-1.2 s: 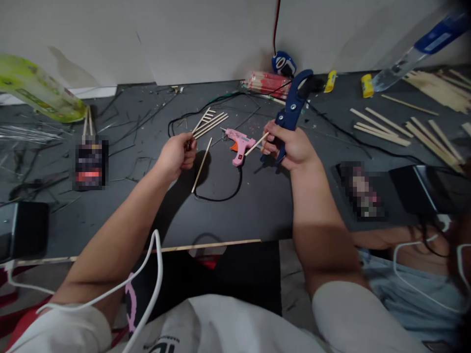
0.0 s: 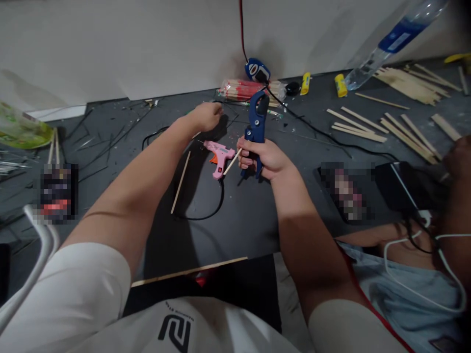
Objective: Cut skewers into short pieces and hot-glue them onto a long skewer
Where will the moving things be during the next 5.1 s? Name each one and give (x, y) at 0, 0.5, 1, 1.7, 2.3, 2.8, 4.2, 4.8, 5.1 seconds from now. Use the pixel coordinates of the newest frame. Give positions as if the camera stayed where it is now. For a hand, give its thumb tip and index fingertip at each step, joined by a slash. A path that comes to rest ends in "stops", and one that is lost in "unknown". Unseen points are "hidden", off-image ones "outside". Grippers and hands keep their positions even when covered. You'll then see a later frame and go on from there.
blue cutting shears: (256, 126) (254, 127) (253, 130) (251, 131) stops
wooden skewer: (233, 162) (232, 162) (232, 162) (231, 165) (232, 165) (233, 166) (230, 171) (224, 174) (229, 170)
left hand: (221, 115)/(221, 119) (189, 87)/(189, 93) (144, 115)/(141, 121) (139, 169)/(144, 163) (130, 182)/(126, 179) (126, 177)/(129, 175) (126, 171)/(125, 172) (203, 169)/(205, 173) (161, 267)/(164, 248)
right hand: (236, 142)/(243, 148) (236, 143)/(244, 148) (234, 146)/(241, 149) (233, 151)/(239, 151) (234, 150)/(239, 153) (234, 151)/(239, 153) (230, 152)/(239, 151) (226, 158)/(235, 153) (229, 153)/(240, 154)

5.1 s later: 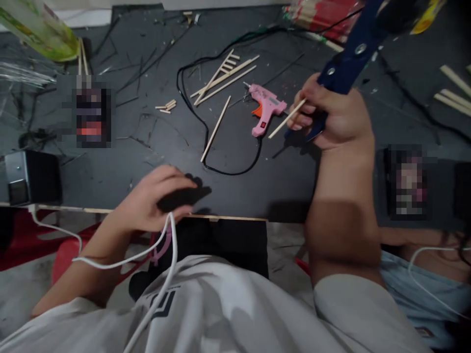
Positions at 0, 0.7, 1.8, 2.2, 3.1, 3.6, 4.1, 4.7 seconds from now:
blue cutting shears: (349, 61) (333, 70) (370, 49) (367, 53) (367, 52) (365, 47) (388, 32) (355, 51)
wooden skewer: (286, 120) (279, 126) (288, 119) (289, 120) (290, 121) (296, 109) (256, 49) (268, 56)
left hand: (190, 206)/(196, 190) (193, 212)/(193, 204) (278, 122)/(284, 138) (281, 125)/(287, 137) (283, 129)/(287, 142) (289, 126)/(283, 141) (253, 76)/(252, 94) (263, 83)/(260, 101)
right hand: (301, 90)/(312, 98) (288, 104)/(298, 103) (304, 79)/(316, 91) (304, 78)/(315, 92) (302, 79)/(319, 91) (314, 68)/(315, 84) (333, 68)/(327, 53) (366, 45)/(310, 72)

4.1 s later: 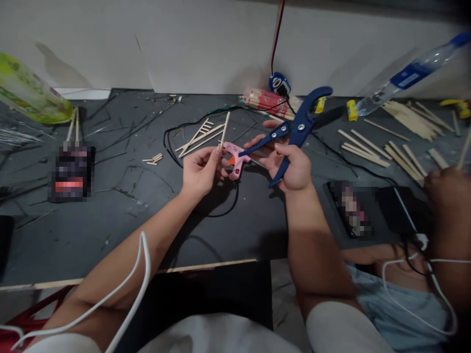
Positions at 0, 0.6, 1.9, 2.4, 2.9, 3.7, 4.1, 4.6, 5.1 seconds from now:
blue cutting shears: (297, 130) (285, 132) (239, 155) (236, 156) (234, 159) stops
wooden skewer: (225, 129) (234, 135) (223, 127) (224, 127) (226, 130) (230, 139) stops
left hand: (225, 145)/(226, 153) (233, 152)/(233, 159) (211, 149)/(214, 148) (210, 149)/(214, 145) (212, 150)/(214, 147) (218, 154)/(215, 158) stops
right hand: (275, 144)/(269, 134) (290, 131)/(263, 140) (235, 164)/(238, 159) (230, 166)/(235, 157) (228, 168)/(233, 158) (228, 170)/(233, 169) stops

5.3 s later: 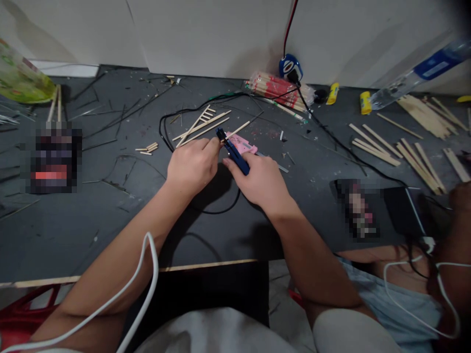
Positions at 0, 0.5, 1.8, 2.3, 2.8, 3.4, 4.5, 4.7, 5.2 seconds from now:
blue cutting shears: (233, 153) (232, 152) (267, 186) (268, 190) (268, 188) (273, 183) (263, 184) (261, 186) (279, 184)
wooden skewer: (236, 131) (235, 134) (282, 170) (280, 172) (277, 168) (272, 162) (264, 158) (265, 162) (236, 135)
left hand: (219, 147)/(216, 149) (218, 148)/(215, 152) (243, 181)/(252, 174) (249, 184)/(257, 181) (251, 180)/(257, 179) (261, 175)/(253, 185) (234, 172)/(239, 167) (238, 171)/(240, 166) (227, 151)/(230, 164)
right hand: (225, 161)/(236, 167) (225, 159)/(236, 167) (254, 196)/(268, 184) (257, 198)/(269, 185) (259, 197)/(267, 186) (279, 201)/(268, 182) (273, 205)/(269, 209) (270, 208)/(259, 204) (281, 205)/(278, 190)

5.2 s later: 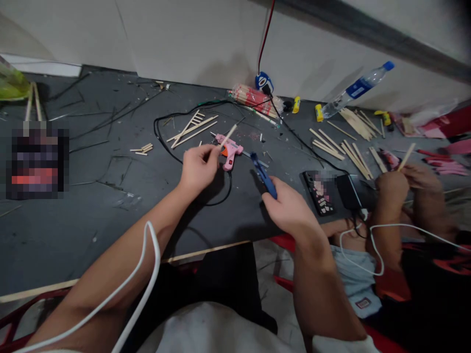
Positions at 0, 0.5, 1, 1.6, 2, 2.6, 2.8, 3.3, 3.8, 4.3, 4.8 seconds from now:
blue cutting shears: (263, 176) (256, 182) (252, 180) (251, 179) (246, 177) (269, 163) (251, 162) (285, 109) (278, 121) (270, 124) (269, 123)
wooden skewer: (228, 136) (256, 155) (258, 159) (257, 160) (253, 172) (253, 172) (240, 172) (251, 140) (248, 148) (239, 155) (240, 148)
left hand: (222, 150)/(224, 161) (238, 169)/(241, 166) (237, 172)/(239, 168) (233, 173)/(236, 171) (235, 176)/(234, 177) (225, 151)/(228, 155) (227, 150)/(228, 156) (225, 145)/(229, 153) (232, 153)/(235, 160) (235, 157)/(238, 164) (237, 152)/(235, 161)
right hand: (267, 192)/(262, 182) (257, 194)/(255, 180) (254, 195)/(251, 180) (247, 188)/(251, 193) (243, 186)/(249, 198) (249, 180)/(259, 183) (242, 179)/(249, 179) (255, 130)/(257, 131) (255, 128)/(252, 140) (243, 135)/(242, 144) (247, 133)/(242, 142)

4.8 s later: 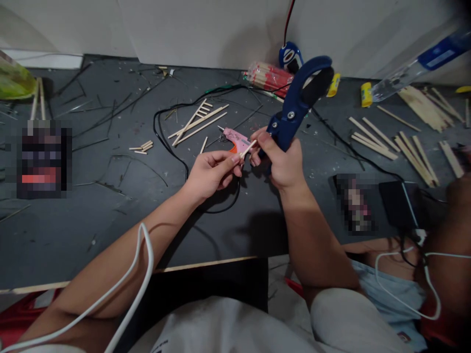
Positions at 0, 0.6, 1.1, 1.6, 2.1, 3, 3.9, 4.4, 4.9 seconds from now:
blue cutting shears: (291, 114) (248, 140) (240, 150) (238, 152) (236, 151) (233, 154) (233, 160) (277, 105) (172, 52)
wooden skewer: (248, 149) (221, 121) (220, 118) (224, 123) (227, 127) (229, 138) hidden hidden hidden
left hand: (245, 154)/(242, 163) (213, 131)/(217, 135) (206, 136)/(211, 132) (208, 142)/(213, 132) (212, 144)/(217, 134) (219, 149)/(215, 153) (218, 153)/(216, 164) (202, 127)/(206, 140) (164, 104)/(170, 112)
right hand: (259, 129)/(253, 139) (239, 150)/(249, 147) (232, 160)/(238, 160) (230, 163)/(237, 162) (227, 162)/(235, 164) (229, 163)/(239, 172) (229, 167)/(239, 180) (254, 131)/(262, 141) (184, 64)/(190, 74)

